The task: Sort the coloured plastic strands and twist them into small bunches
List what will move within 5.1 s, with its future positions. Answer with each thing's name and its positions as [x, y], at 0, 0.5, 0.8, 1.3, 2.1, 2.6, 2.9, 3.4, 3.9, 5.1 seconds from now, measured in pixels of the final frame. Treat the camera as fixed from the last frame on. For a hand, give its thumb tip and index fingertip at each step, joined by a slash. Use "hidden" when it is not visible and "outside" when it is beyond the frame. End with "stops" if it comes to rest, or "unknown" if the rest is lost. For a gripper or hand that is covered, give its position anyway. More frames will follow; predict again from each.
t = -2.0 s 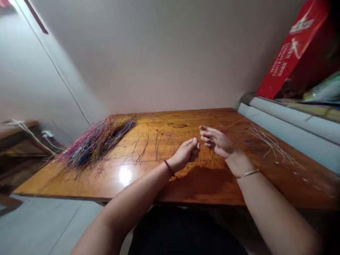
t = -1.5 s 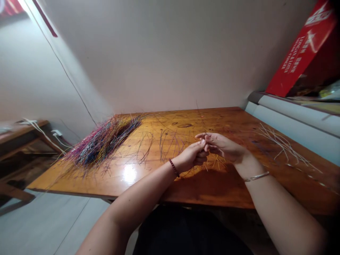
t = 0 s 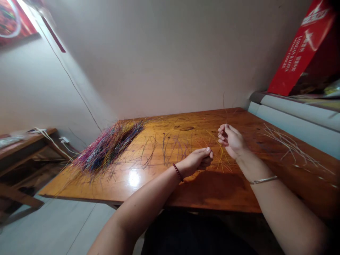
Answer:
small bunch of mixed plastic strands: [225, 126] [219, 128] [215, 129] [227, 127] [238, 123] [226, 124] [228, 123] [219, 125] [209, 128] [198, 140]
pink plastic strand: hidden hidden hidden hidden [177, 133] [172, 122] [183, 153] [186, 159] stops
left hand: [212, 148]/[210, 158] [213, 150]/[210, 159] [213, 150]/[211, 159] [214, 152]/[212, 161] [178, 132]/[180, 137] [177, 130]/[179, 135] [184, 133]/[187, 131] [186, 138]/[183, 140] [193, 133]/[193, 138] [196, 133]/[197, 138]
right hand: [223, 122]/[223, 129] [219, 124]/[218, 129] [211, 129]/[210, 133] [225, 123]/[227, 128] [235, 121]/[237, 126] [223, 125]/[224, 128] [227, 123]/[228, 130] [216, 129]/[215, 130] [209, 134]/[204, 134] [201, 139]/[204, 147]

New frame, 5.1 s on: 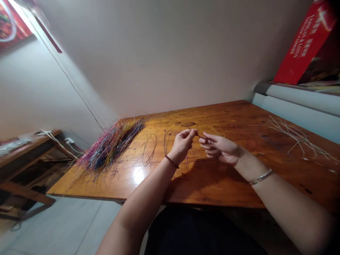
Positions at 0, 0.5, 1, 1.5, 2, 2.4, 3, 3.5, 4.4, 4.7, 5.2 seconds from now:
small bunch of mixed plastic strands: [199, 136] [196, 138] [184, 131] [180, 131] [179, 130] [190, 135] [195, 137] [187, 132] [200, 137] hidden hidden
dark plastic strand: hidden hidden hidden hidden hidden hidden hidden hidden hidden [212, 133] [247, 125]
left hand: [196, 129]/[198, 135] [191, 127]/[192, 129] [165, 123]/[168, 126] [160, 126]/[163, 127] [159, 126]/[162, 128] [177, 124]/[180, 128] [184, 126]/[186, 128] [170, 122]/[172, 124] [200, 131]/[201, 136] [194, 128]/[198, 130] [194, 128]/[198, 131]
right hand: [202, 135]/[205, 143] [201, 137]/[199, 144] [203, 133]/[199, 142] [214, 126]/[221, 134] [251, 109]/[254, 123] [247, 107]/[241, 119] [205, 134]/[206, 141] [201, 140]/[208, 146] [200, 141]/[198, 147] [214, 129]/[212, 135] [250, 118]/[250, 122]

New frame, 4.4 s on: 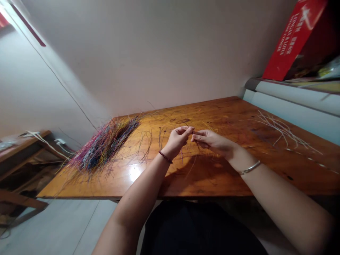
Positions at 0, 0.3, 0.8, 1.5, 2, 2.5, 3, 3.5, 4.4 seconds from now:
dark plastic strand: hidden [205, 128] [238, 120] [228, 132] [225, 135] [228, 136] hidden hidden hidden
red plastic strand: hidden hidden hidden hidden hidden hidden hidden [209, 139] [234, 113]
left hand: [193, 127]/[195, 132] [187, 124]/[192, 126] [188, 124]/[192, 127] [190, 126]/[193, 128] [192, 127]/[195, 130] [186, 127]/[192, 132] [206, 141]/[212, 152] [212, 151]/[218, 167] [197, 132]/[200, 139]
right hand: [193, 136]/[192, 142] [206, 124]/[205, 130] [240, 113]/[239, 117] [226, 129]/[227, 131] [223, 133]/[226, 133] [225, 129]/[227, 130] [213, 137]/[208, 136] [209, 145]/[209, 147] [233, 112]/[233, 113]

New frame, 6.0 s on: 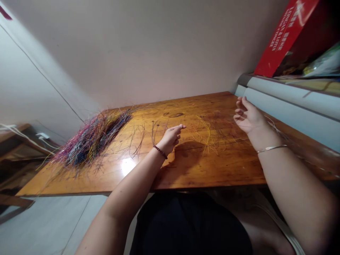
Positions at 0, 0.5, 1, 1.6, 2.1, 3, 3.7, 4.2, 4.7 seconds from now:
red plastic strand: [241, 103] [227, 109] [212, 115] [235, 103] [237, 122] hidden [230, 125] [230, 125] hidden
left hand: [183, 125]/[186, 128] [183, 124]/[186, 126] [198, 132]/[200, 138] [198, 130]/[204, 138] [197, 130]/[203, 140] [196, 133]/[201, 141] [143, 136]/[145, 135] [87, 137]/[84, 139] unknown
right hand: [242, 97]/[240, 99] [211, 125]/[204, 118] [213, 116]/[209, 116] [237, 99]/[235, 103] [235, 119]/[238, 121] unknown

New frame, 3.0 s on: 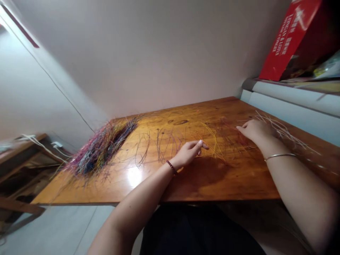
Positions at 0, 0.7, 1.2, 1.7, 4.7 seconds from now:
left hand: [202, 141]/[207, 148] [148, 145]/[151, 143] [97, 145]/[94, 147] unknown

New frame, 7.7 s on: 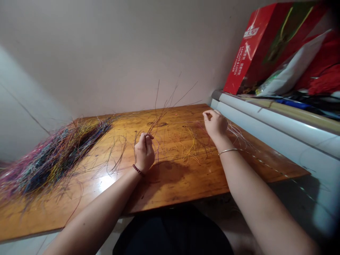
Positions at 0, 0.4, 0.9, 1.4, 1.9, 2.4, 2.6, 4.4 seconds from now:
thin reddish plastic strand: [204, 117] [219, 112] [215, 113] [218, 110] [219, 115] [209, 133] [208, 132] hidden
right hand: [206, 114]/[205, 115] [220, 110]/[218, 108] [214, 111]/[212, 112] [218, 110]/[215, 109] [221, 112]/[219, 113] [209, 131]/[215, 129] [206, 129]/[211, 128] [197, 133]/[200, 135]

